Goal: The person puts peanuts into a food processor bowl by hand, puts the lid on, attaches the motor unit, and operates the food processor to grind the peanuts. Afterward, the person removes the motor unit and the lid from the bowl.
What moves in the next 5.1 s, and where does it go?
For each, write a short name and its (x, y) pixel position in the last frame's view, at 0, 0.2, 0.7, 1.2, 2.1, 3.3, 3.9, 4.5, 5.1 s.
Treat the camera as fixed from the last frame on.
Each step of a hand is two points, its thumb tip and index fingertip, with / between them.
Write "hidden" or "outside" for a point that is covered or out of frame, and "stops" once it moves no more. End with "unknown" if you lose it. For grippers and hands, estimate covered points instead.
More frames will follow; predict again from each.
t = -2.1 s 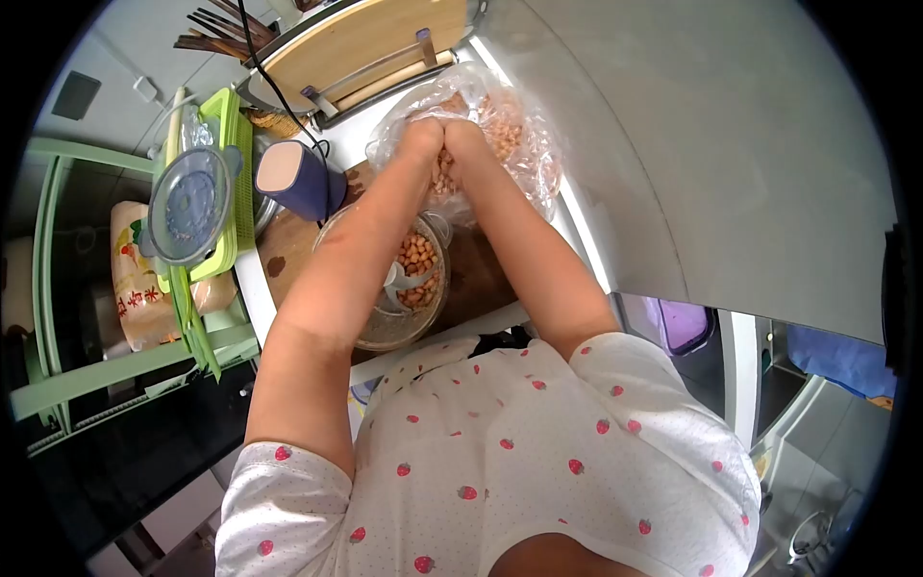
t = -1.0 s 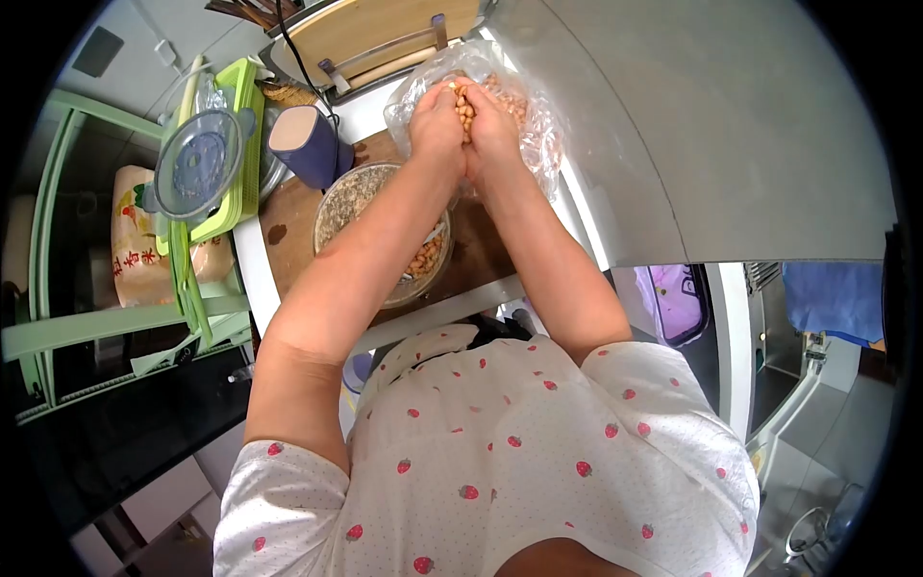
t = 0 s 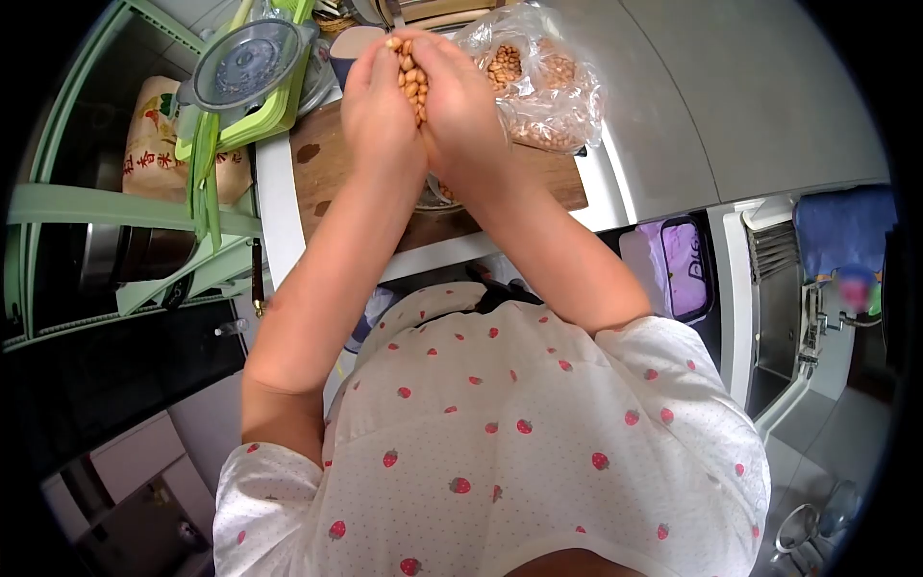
handful of peanuts: (412, 81) (403, 108) (405, 120) (406, 119) (397, 144) hidden hidden hidden hidden
left hand: (379, 47)/(398, 39) (372, 80)/(388, 69) (371, 90)/(388, 75) (365, 89)/(379, 80) (365, 99)/(375, 91) (376, 111)/(394, 104) (350, 97)/(373, 112) (344, 66)/(370, 77) (499, 32)/(511, 42)
right hand: (429, 41)/(400, 38) (413, 70)/(387, 65) (414, 78)/(391, 79) (417, 75)/(393, 74) (409, 94)/(389, 92) (429, 84)/(410, 84) (449, 83)/(440, 74) (510, 67)/(504, 57) (479, 92)/(486, 86)

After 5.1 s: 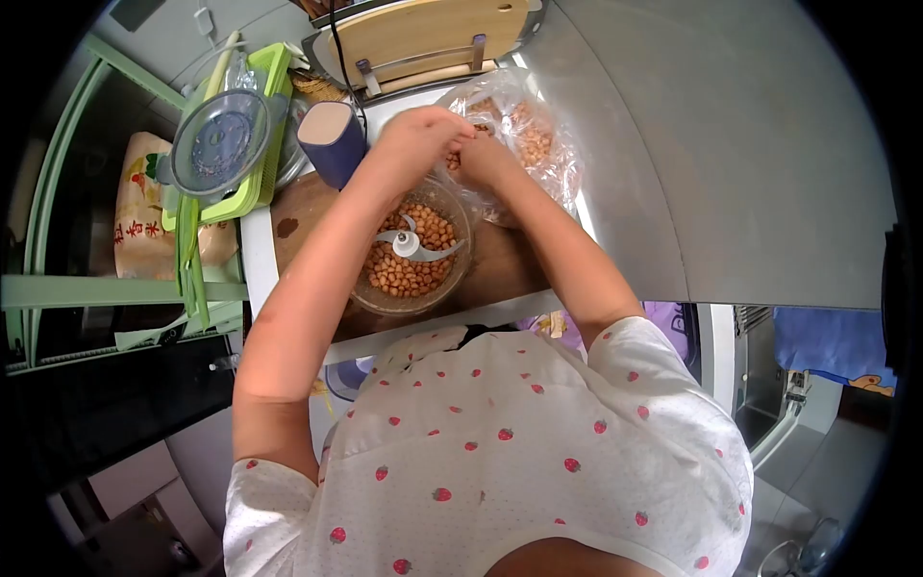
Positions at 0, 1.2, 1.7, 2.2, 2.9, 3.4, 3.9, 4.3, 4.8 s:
handful of peanuts: hidden hidden hidden hidden (480, 152) (476, 156) (469, 162) (475, 150) (428, 155)
left hand: (458, 125)/(473, 133) (438, 154)/(439, 152) (460, 128)/(464, 123) (465, 157)/(467, 148) (479, 165)/(481, 156) (487, 123)/(486, 134) (479, 127)/(470, 134) (487, 118)/(469, 121) (422, 105)/(424, 126)
right hand: (452, 165)/(462, 155) (457, 149)/(458, 138) (477, 155)/(475, 153) (477, 169)/(478, 157) (477, 167)/(483, 147) (484, 127)/(473, 131) (488, 124)/(482, 130) (495, 117)/(487, 125) (437, 113)/(431, 122)

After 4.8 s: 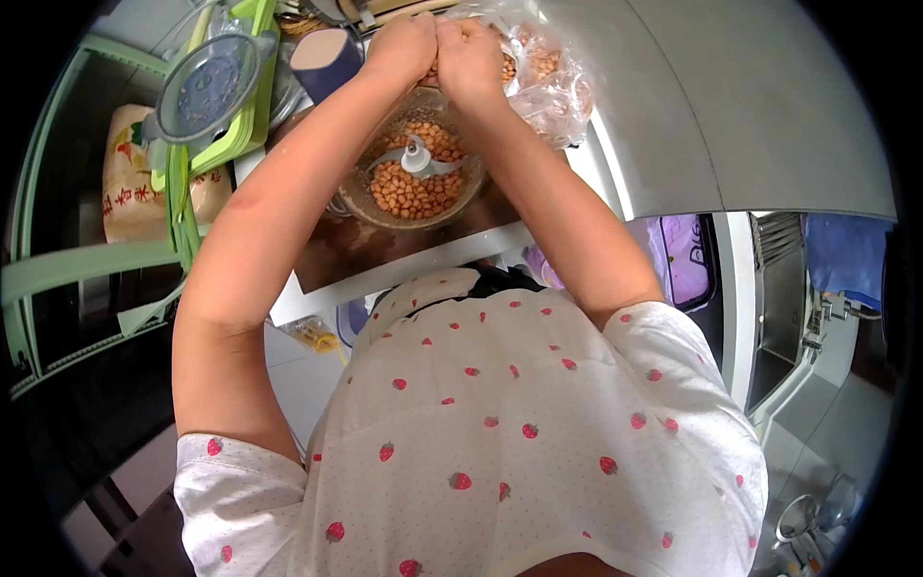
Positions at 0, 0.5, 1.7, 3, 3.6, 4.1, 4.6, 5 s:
handful of peanuts: (434, 66) (382, 130) hidden hidden hidden hidden hidden hidden
small handful of peanuts: hidden hidden hidden hidden hidden (462, 75) (480, 67) (440, 72)
left hand: (425, 16)/(427, 40) (352, 76)/(360, 90) (380, 132)/(398, 133) (320, 137)/(328, 125) stops
right hand: (441, 22)/(435, 34) (354, 86)/(377, 85) (399, 95)/(395, 86) (492, 69)/(492, 60) (451, 95)/(460, 76) (451, 78)/(452, 72) (469, 44)/(464, 53) (414, 51)/(411, 63)

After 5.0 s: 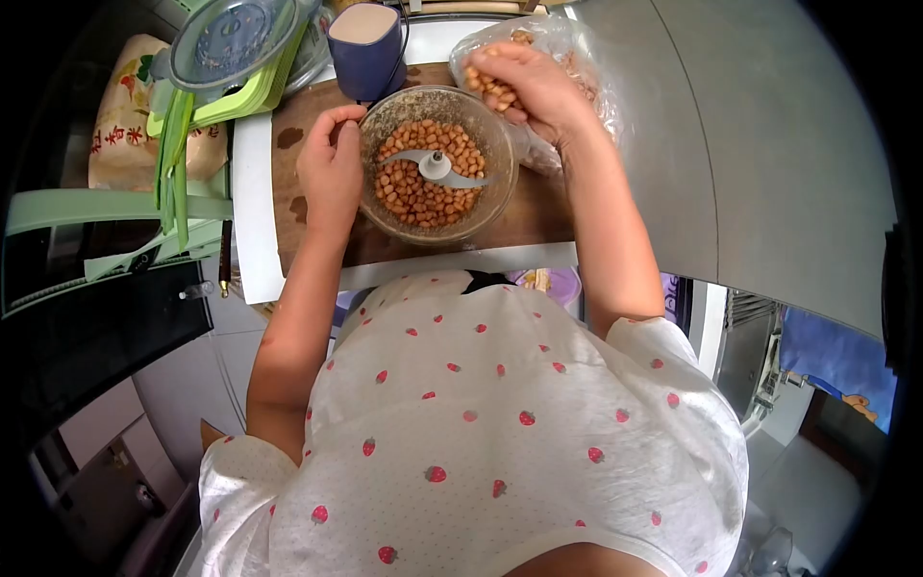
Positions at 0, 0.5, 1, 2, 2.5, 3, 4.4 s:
small handful of peanuts: (492, 87) hidden hidden (516, 88) (476, 85) hidden hidden
left hand: (350, 124)/(358, 113) (350, 126)/(361, 116) (348, 126)/(358, 116) (351, 126)/(360, 116) (347, 127)/(358, 115) (349, 127)/(359, 116) (333, 81)/(327, 61)
right hand: (473, 59)/(463, 69) (508, 49)/(499, 56) (478, 95)/(480, 75) (504, 70)/(504, 70) (451, 103)/(451, 100) (430, 97)/(421, 94) (372, 51)/(388, 10)

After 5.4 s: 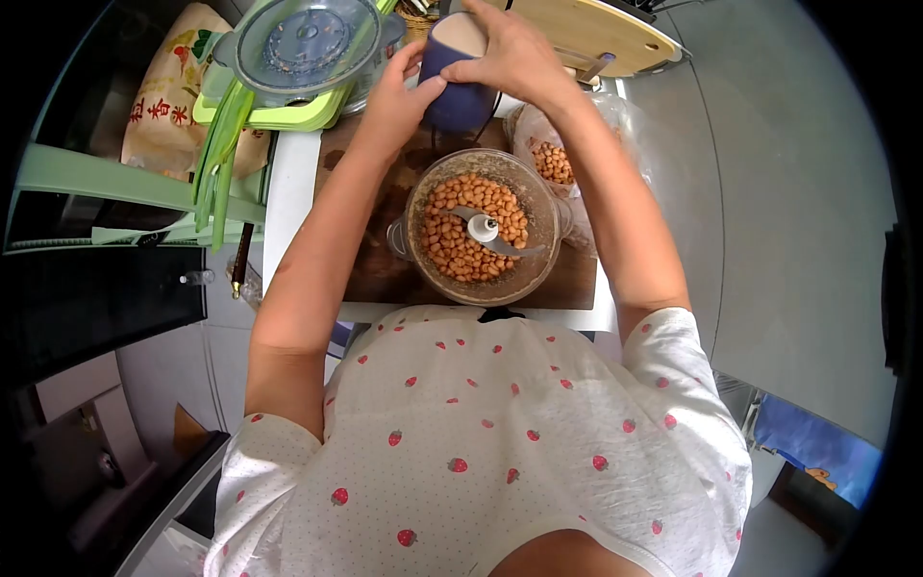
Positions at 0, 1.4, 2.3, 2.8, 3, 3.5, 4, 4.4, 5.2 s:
blue motor unit: (459, 75) (597, 116) (523, 214) (520, 223) (532, 218) (519, 218) (527, 194) (464, 67) (438, 107)
left hand: (443, 78)/(420, 42) (475, 101)/(464, 100) (409, 87)/(418, 76) (408, 102)/(420, 87) (419, 115)/(430, 100) (404, 146)/(416, 131) (402, 170)/(413, 155) (380, 170)/(390, 158) (260, 63)/(267, 66)
right hand: (453, 61)/(473, 1) (681, 113)/(687, 3) (535, 258)/(580, 107) (522, 264)/(575, 128) (537, 248)/(590, 123) (520, 242)/(571, 124) (542, 210)/(602, 88) (469, 65)/outside (436, 104)/(444, 48)

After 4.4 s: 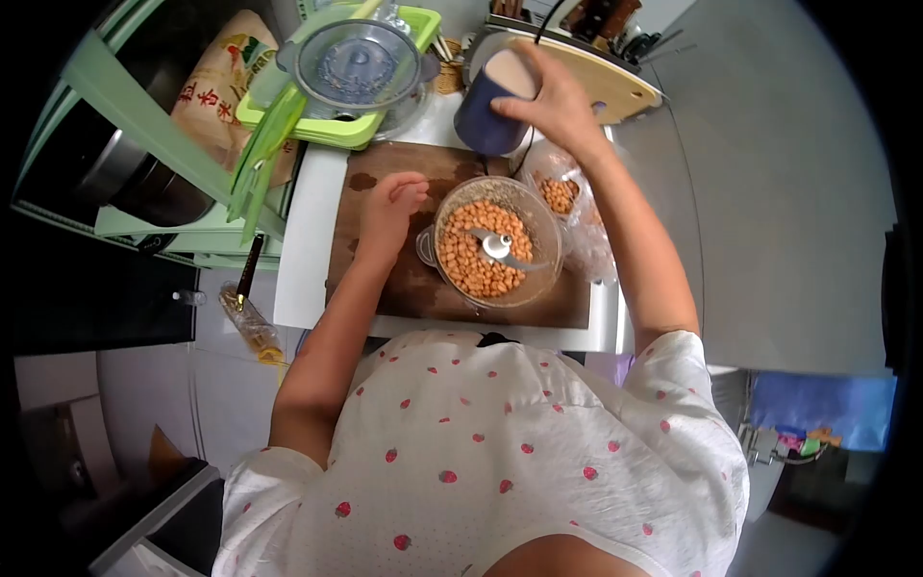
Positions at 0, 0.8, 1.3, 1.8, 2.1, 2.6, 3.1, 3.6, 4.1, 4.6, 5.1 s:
blue motor unit: (496, 104) (466, 138) stops
translucent blue lid: (358, 65) (357, 73) (439, 96) (499, 180) (522, 218) (505, 242) (508, 241) (501, 244) (495, 243) stops
left hand: (413, 186)/(421, 178) (316, 76)/(319, 81) (365, 107)/(363, 86) (430, 157)/(427, 123) (439, 229)/(450, 208) (434, 238)/(437, 210) (441, 237)/(449, 210) (428, 241)/(428, 223) (416, 230)/(425, 233) (422, 218)/(430, 219) (431, 208)/(428, 190)
right hand: (500, 102)/(521, 42) (464, 135)/(474, 89) (558, 84)/(523, 110) (575, 183)/(567, 163) (589, 232)/(604, 211) (579, 247)/(580, 245) (579, 242)/(580, 246) (574, 242)/(573, 246) (570, 239)/(562, 252) (564, 238)/(552, 251) (561, 230)/(571, 209)

